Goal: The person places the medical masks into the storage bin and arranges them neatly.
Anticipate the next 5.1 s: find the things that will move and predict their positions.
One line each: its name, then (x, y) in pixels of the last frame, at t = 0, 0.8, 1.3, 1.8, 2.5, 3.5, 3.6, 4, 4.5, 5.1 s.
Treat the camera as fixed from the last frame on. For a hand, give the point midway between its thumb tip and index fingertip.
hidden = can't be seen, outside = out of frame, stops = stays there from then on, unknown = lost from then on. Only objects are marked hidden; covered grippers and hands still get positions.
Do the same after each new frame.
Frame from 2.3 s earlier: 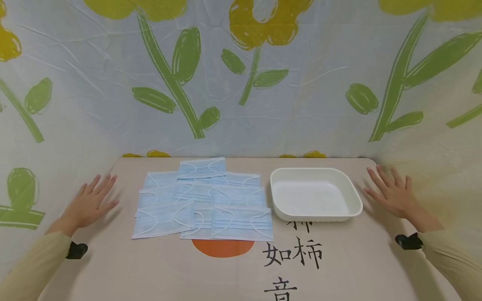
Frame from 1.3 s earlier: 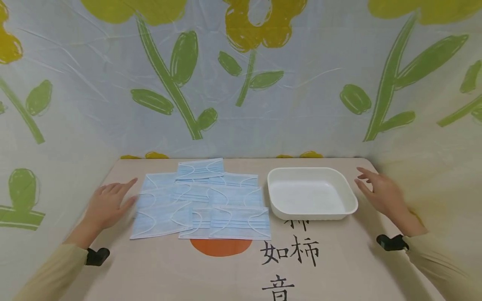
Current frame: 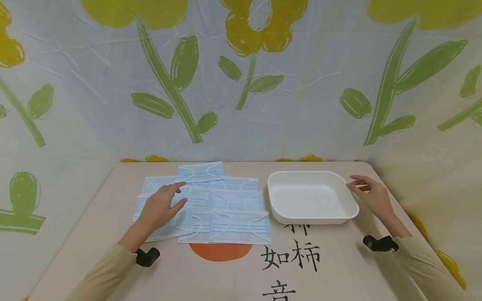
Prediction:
left hand: (193, 193) (208, 201) (215, 204) (219, 209) (221, 212) (222, 212) (222, 212) (224, 212) (222, 209) (218, 206)

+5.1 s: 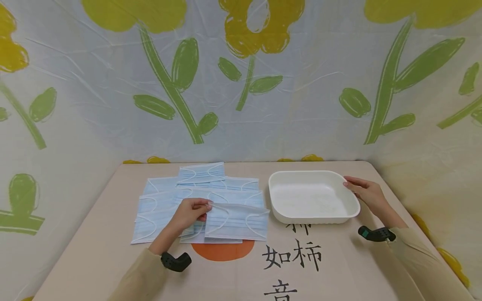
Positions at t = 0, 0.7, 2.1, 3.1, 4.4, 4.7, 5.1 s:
light blue medical mask: (237, 222) (240, 207) (270, 195) (293, 190) (308, 186) stops
left hand: (219, 206) (221, 192) (249, 180) (271, 175) (288, 173) stops

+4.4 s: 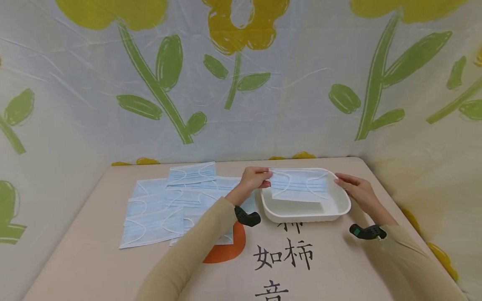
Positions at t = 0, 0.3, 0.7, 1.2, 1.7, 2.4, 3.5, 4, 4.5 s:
light blue medical mask: (299, 185) (301, 185) (302, 185) (302, 189) (304, 189) (306, 193) (303, 198) stops
left hand: (279, 172) (281, 172) (282, 173) (286, 176) (289, 176) (291, 179) (285, 178) (278, 174) (269, 177)

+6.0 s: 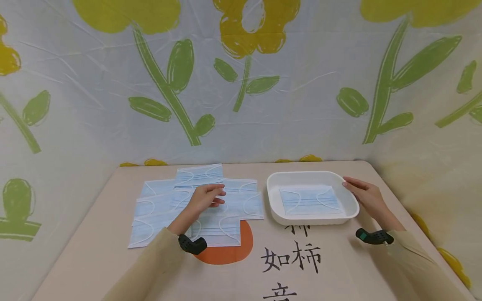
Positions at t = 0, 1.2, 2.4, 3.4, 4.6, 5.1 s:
left hand: (231, 187) (196, 173) (179, 164) (181, 167) (184, 171) (185, 173)

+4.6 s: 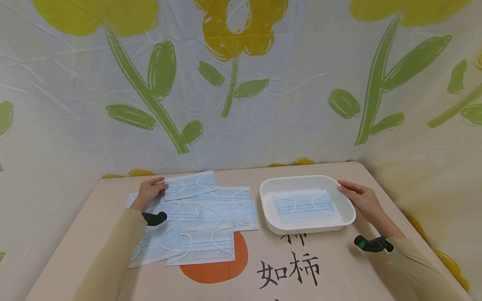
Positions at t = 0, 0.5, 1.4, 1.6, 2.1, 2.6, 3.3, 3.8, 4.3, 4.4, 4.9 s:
light blue medical mask: (190, 186) (192, 186) (189, 187) (188, 186) (186, 183) (190, 183) (199, 185) (212, 185) (222, 186) (226, 186) (240, 184)
left hand: (172, 181) (174, 183) (170, 182) (169, 182) (165, 179) (169, 179) (178, 181) (189, 180) (200, 180) (202, 179) (216, 178)

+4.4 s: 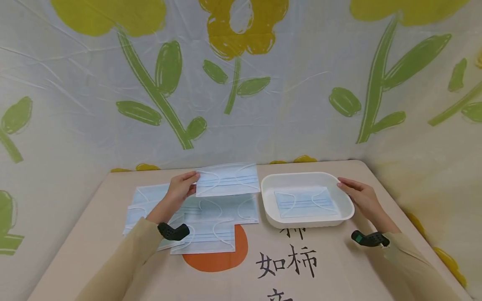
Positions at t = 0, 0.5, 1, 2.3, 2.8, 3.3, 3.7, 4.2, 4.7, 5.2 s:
light blue medical mask: (227, 180) (241, 178) (253, 179) (286, 189) (294, 191) (301, 192) (305, 192) (307, 192) (308, 192) (311, 195)
left hand: (205, 173) (219, 172) (232, 172) (264, 176) (273, 177) (282, 178) (286, 178) (289, 179) (292, 179) (295, 182)

